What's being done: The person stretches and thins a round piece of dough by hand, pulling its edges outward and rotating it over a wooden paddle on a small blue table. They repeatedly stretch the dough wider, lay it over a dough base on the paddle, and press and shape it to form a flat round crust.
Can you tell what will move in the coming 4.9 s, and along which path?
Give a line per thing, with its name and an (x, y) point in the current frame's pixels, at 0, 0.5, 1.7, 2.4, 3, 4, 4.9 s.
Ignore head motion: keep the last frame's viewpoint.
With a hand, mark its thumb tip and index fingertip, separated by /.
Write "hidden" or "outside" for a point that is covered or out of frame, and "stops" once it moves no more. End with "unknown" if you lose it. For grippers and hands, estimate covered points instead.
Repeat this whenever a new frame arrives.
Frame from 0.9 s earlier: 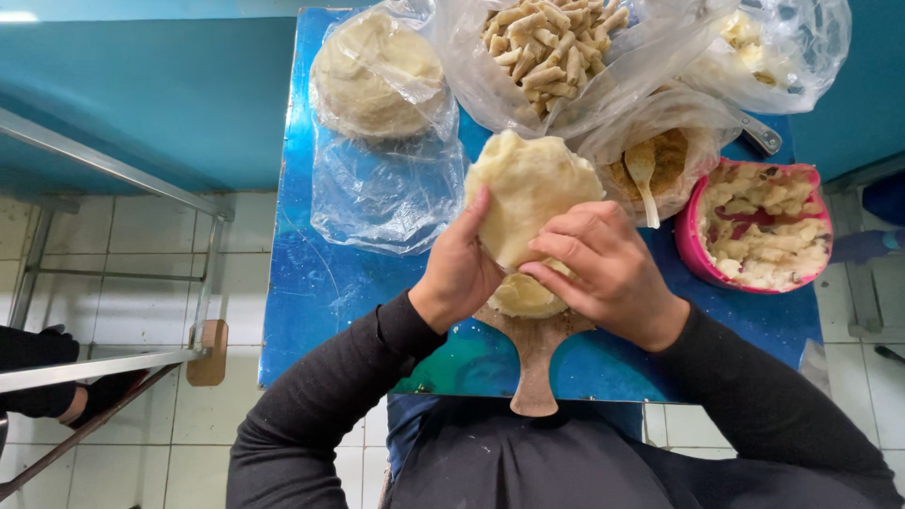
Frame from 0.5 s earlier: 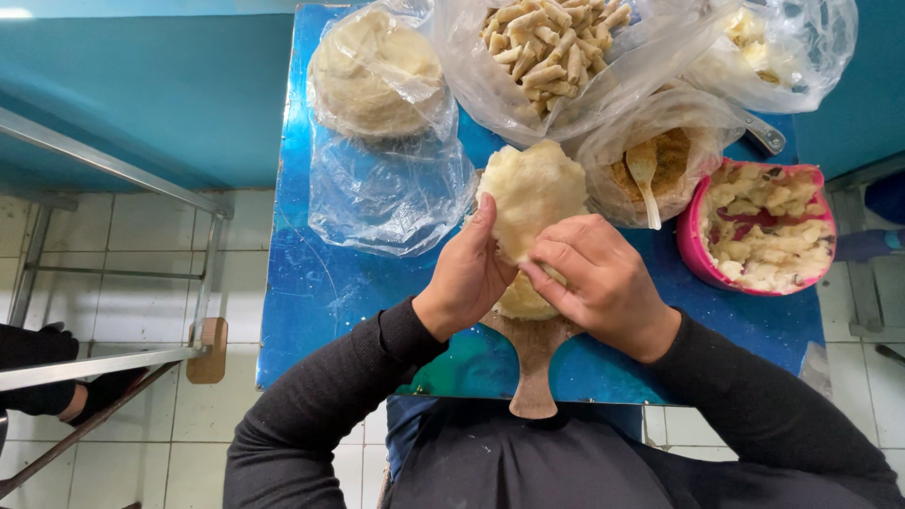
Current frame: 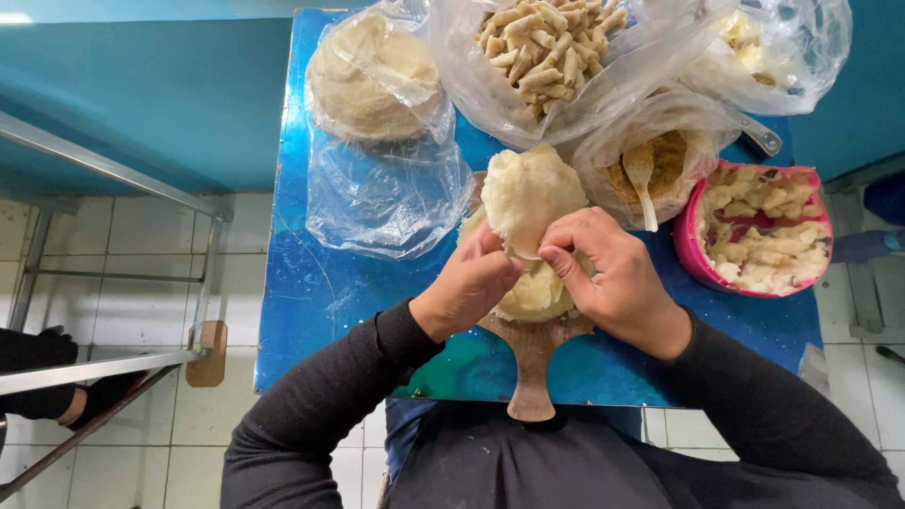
stack of thin dough wrappers: (529, 201) (530, 216) (441, 157) (442, 159) (530, 208) (547, 232) (531, 237)
thin round dough wrapper: hidden (568, 242) (546, 243) (525, 253) (523, 292) stops
left hand: (520, 260)/(533, 199) (539, 256)/(556, 237) (401, 164)/(424, 124) (408, 166)/(430, 132) (500, 211)/(538, 195) (542, 278)/(558, 232) (487, 258)/(517, 209)
right hand: (544, 254)/(552, 250) (575, 202)/(577, 202) (610, 193)/(594, 187) (555, 232)/(555, 165) (529, 273)/(535, 245) (586, 201)/(587, 200) (699, 130)/(695, 134)

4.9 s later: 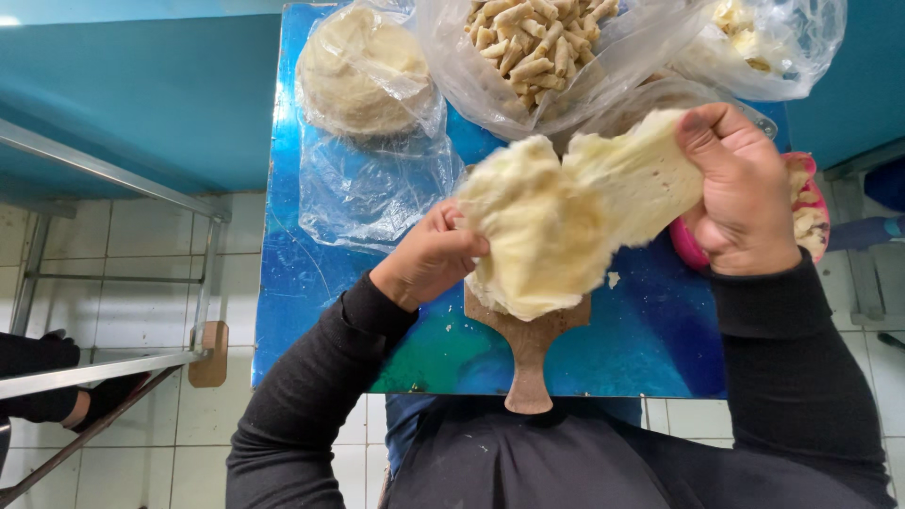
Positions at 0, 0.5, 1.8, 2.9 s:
stack of thin dough wrappers: (526, 229) (407, 230) (480, 168) (524, 207)
thin round dough wrapper: (633, 177) (578, 223) (528, 249) (515, 292)
left hand: (482, 251)/(511, 202) (362, 259)/(385, 187) (445, 180)/(483, 148) (476, 200)/(525, 186)
right hand: (693, 117)/(689, 122) (609, 170)/(607, 167) (521, 286)/(528, 274) (530, 275)/(538, 245)

